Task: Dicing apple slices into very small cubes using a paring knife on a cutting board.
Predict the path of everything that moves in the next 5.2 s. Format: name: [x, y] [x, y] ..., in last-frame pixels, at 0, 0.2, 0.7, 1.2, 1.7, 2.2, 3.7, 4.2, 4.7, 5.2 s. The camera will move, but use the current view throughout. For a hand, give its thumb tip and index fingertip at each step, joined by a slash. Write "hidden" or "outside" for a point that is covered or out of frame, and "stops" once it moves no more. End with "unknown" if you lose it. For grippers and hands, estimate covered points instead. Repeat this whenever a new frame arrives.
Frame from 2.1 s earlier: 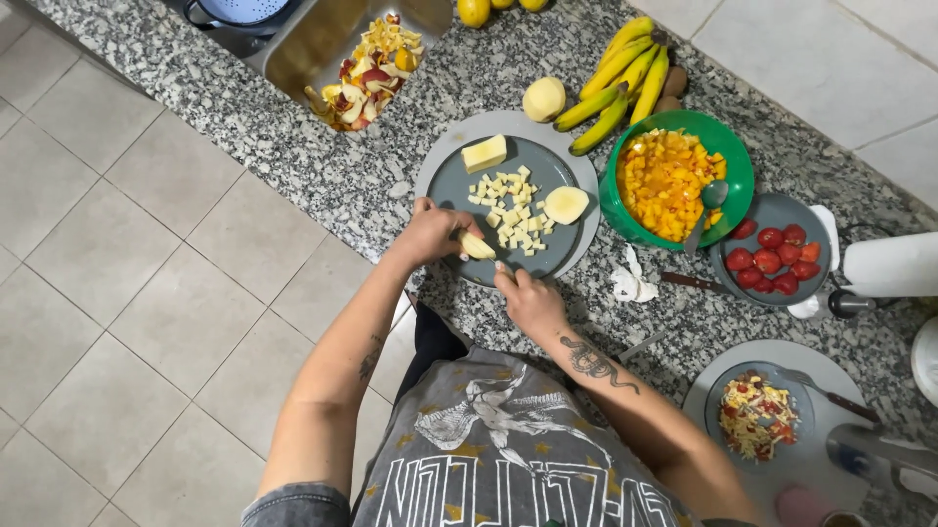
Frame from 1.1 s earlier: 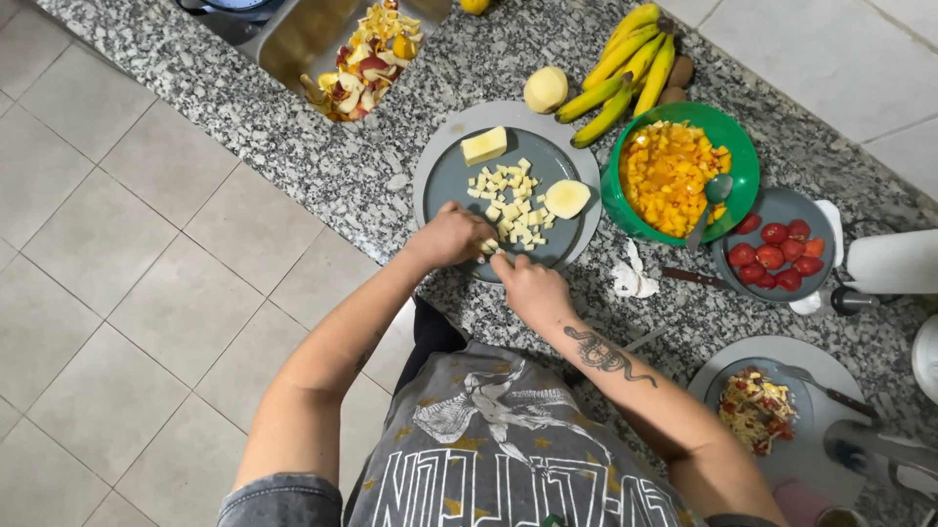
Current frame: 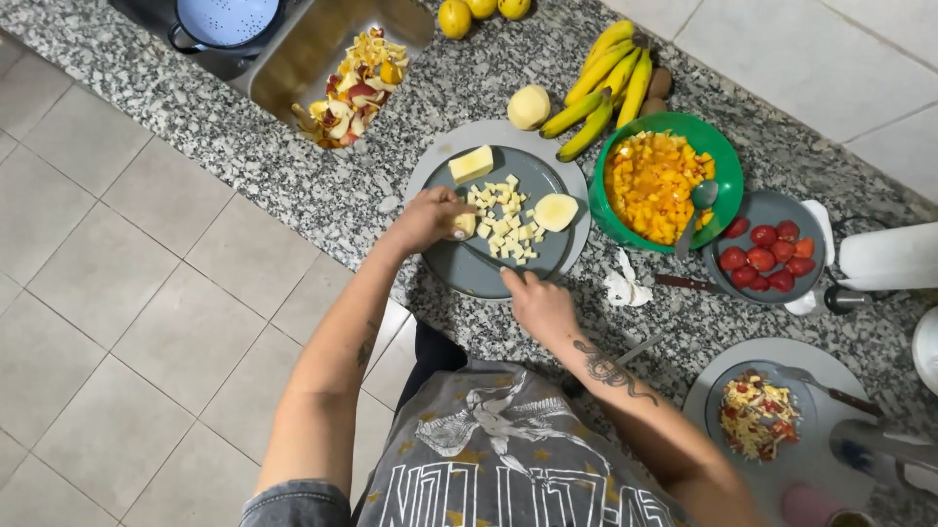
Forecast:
paring knife: [492, 263] [513, 259] [503, 264] [507, 266] [479, 252] [474, 248] [489, 278] [465, 261] [485, 287] [460, 268]
peeled apple slice: [463, 224] [456, 233] [454, 241] [462, 244] stops
left hand: [464, 239]/[472, 213] [456, 236]/[463, 219] [449, 205]/[454, 188] [478, 262]/[442, 227] [467, 273]/[450, 232] [466, 270]/[449, 232] [468, 276]/[440, 236] [456, 270]/[444, 247] [457, 270]/[443, 251] [450, 270]/[440, 260]
right hand: [520, 289]/[505, 278] [538, 285]/[527, 275] [522, 290]/[515, 281] [525, 293]/[515, 276] [500, 282]/[488, 260] [493, 278]/[480, 255] [509, 319]/[500, 296] [479, 286]/[468, 263] [505, 324]/[493, 301] [477, 295]/[465, 272]

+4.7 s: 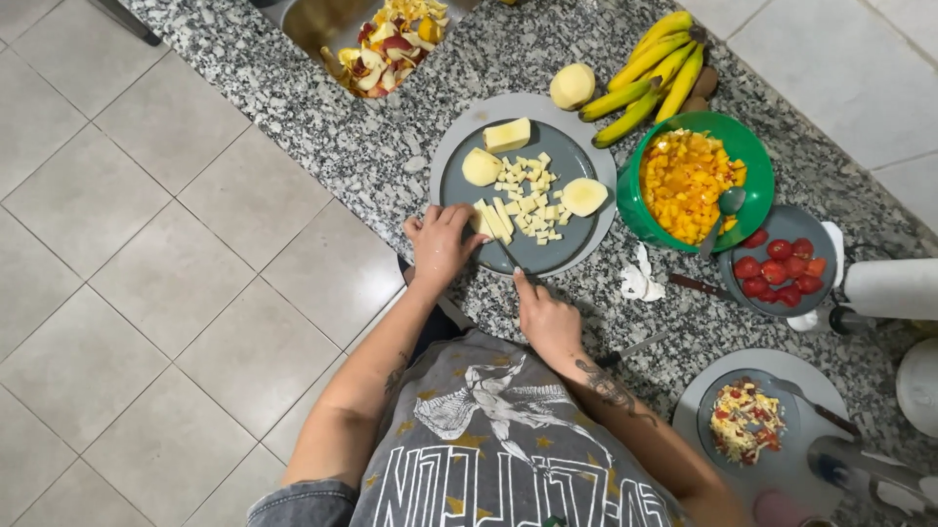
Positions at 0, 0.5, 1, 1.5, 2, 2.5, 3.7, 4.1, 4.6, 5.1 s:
paring knife: [510, 259] [486, 236] [510, 262] [546, 264] [547, 229] [531, 242] [514, 233] [514, 238] [510, 240] [511, 230]
left hand: [483, 238]/[472, 217] [476, 237]/[468, 225] [482, 241]/[476, 216] [508, 244]/[512, 202] [478, 243]/[500, 210] [496, 249]/[493, 212] [501, 240]/[493, 208] [495, 244]/[487, 210] [496, 242]/[486, 210] [493, 236]/[483, 204]
right hand: [525, 299]/[516, 274] [500, 266]/[491, 241] [530, 302]/[520, 276] [563, 307]/[556, 288] [557, 257]/[550, 239] [542, 274]/[536, 254] [525, 271]/[519, 243] [524, 274]/[519, 250] [521, 277]/[515, 250] [526, 266]/[518, 240]

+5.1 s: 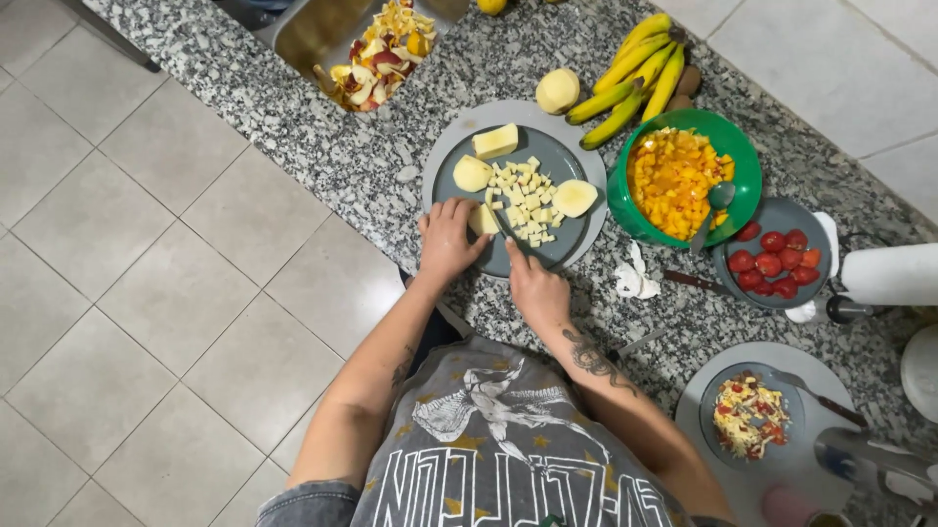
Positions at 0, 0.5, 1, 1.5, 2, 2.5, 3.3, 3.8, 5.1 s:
paring knife: [504, 233] [498, 231] [493, 229] [500, 248] [485, 231] [501, 249] [484, 233] [490, 228] [496, 235]
peeled apple slice: [472, 173] [472, 173] [472, 173] [472, 173] [472, 173] [472, 173] [475, 173] [459, 161] [473, 210]
left hand: [487, 240]/[475, 208] [486, 238]/[475, 207] [480, 239]/[470, 209] [479, 237]/[468, 210] [475, 238]/[463, 213] [475, 236]/[463, 212] [465, 181]/[475, 159] [452, 172]/[462, 152] [474, 229]/[464, 199]
right hand: [520, 267]/[511, 242] [512, 267]/[504, 241] [509, 262]/[501, 238] [516, 282]/[505, 256] [500, 263]/[490, 238] [517, 286]/[508, 262] [504, 266]/[493, 245] [511, 260]/[500, 240] [510, 268]/[501, 244]

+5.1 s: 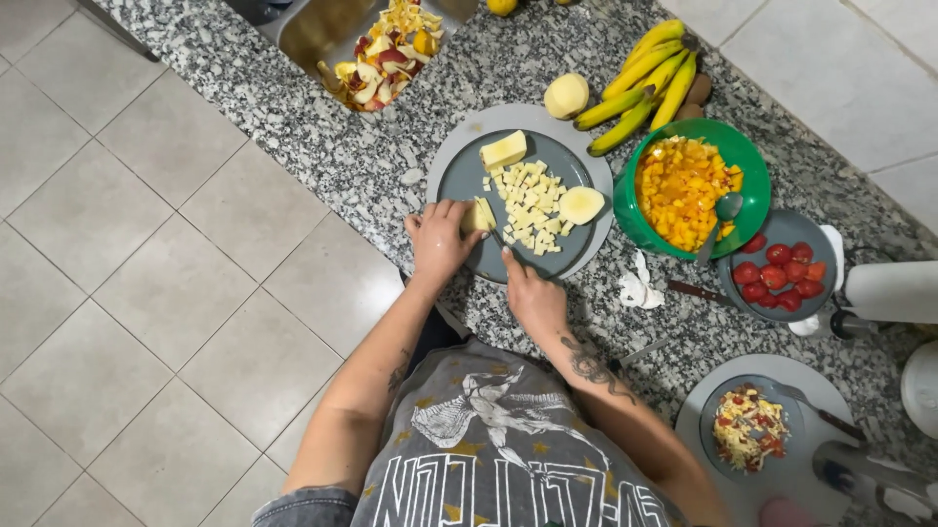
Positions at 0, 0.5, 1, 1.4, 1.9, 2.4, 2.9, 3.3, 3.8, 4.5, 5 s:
paring knife: [501, 243] [490, 229] [488, 236] [486, 233] [480, 236] [475, 234] [485, 252] [515, 263] [503, 220] [502, 238] [491, 222]
left hand: [479, 236]/[470, 206] [474, 236]/[467, 210] [473, 237]/[465, 211] [469, 237]/[463, 212] [469, 238]/[461, 215] [462, 237]/[455, 219] [461, 234]/[456, 213] [468, 228]/[491, 211] [482, 240]/[476, 205] stops
right hand: [514, 277]/[506, 253] [505, 259]/[496, 236] [502, 268]/[494, 244] [502, 267]/[495, 244] [495, 268]/[486, 240] [492, 268]/[484, 242] [498, 288]/[489, 260] [531, 300]/[524, 280] [516, 257]/[511, 234] [512, 273]/[507, 248] [505, 256]/[499, 233]

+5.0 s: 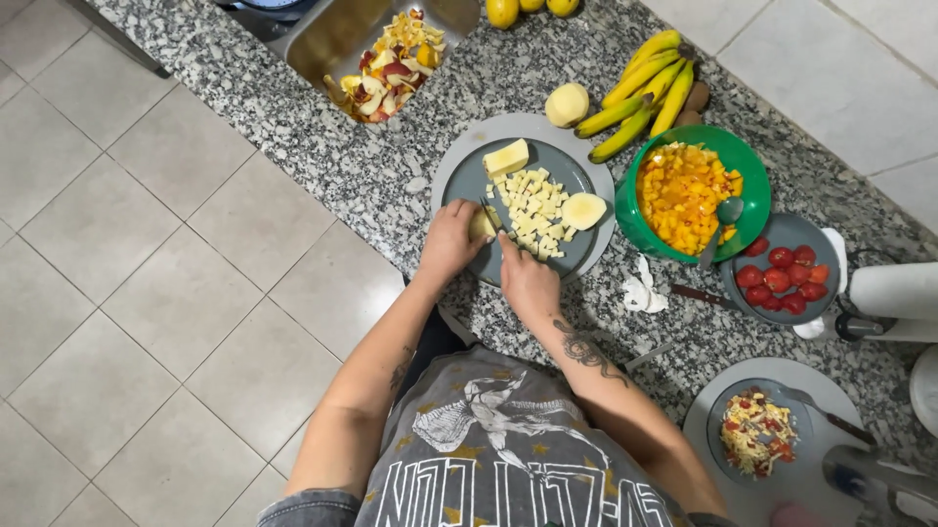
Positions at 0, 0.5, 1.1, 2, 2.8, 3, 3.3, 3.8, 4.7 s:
paring knife: [495, 225] [504, 248] [486, 223] [480, 225] [487, 242] [475, 230] [473, 230] [532, 236] [580, 261]
peeled apple slice: [482, 224] [485, 222] [480, 223] [474, 225] [475, 225] [475, 222] [478, 224] [521, 205] hidden
rounded peeled apple piece: [583, 211] [583, 211] [583, 211] [583, 211] [583, 211] [583, 211] [583, 211] [583, 211] [591, 190]
left hand: [486, 240]/[479, 209] [488, 241]/[479, 211] [481, 243]/[475, 213] [473, 239]/[466, 217] [466, 242]/[462, 221] [466, 239]/[459, 224] [467, 239]/[460, 223] [516, 218]/[519, 193] [597, 217]/[611, 165]
right hand: [510, 260]/[504, 236] [518, 284]/[511, 259] [500, 258]/[493, 234] [496, 261]/[490, 236] [504, 279]/[497, 252] [491, 268]/[484, 242] [491, 269]/[482, 241] [547, 269]/[542, 243] [587, 292]/[582, 270]

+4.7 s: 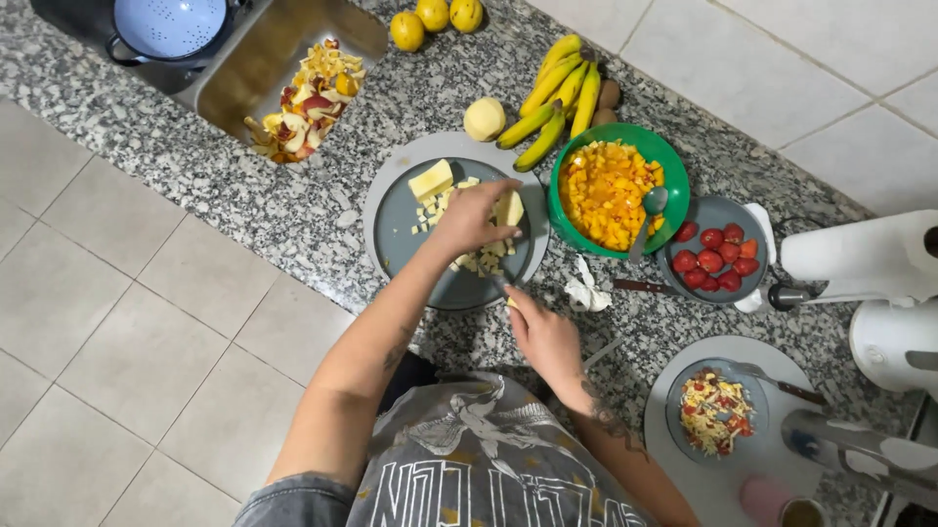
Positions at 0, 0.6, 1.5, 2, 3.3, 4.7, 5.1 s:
paring knife: [503, 283] [478, 248] [476, 233] [457, 236] [423, 258] [409, 257] [421, 273]
rounded peeled apple piece: [509, 208] [454, 264] [473, 262] [477, 245] [405, 259] stops
left hand: [517, 235]/[521, 182] [448, 273]/[451, 232] [468, 270]/[466, 236] [473, 259]/[469, 230] [410, 280]/[393, 247] [411, 277]/[389, 244] [404, 279]/[381, 247]
right hand: [514, 313]/[507, 291] [461, 307]/[497, 278] [463, 290]/[508, 271] [474, 276]/[503, 275] [445, 293]/[431, 267] [432, 291]/[416, 265] [446, 311]/[430, 284]

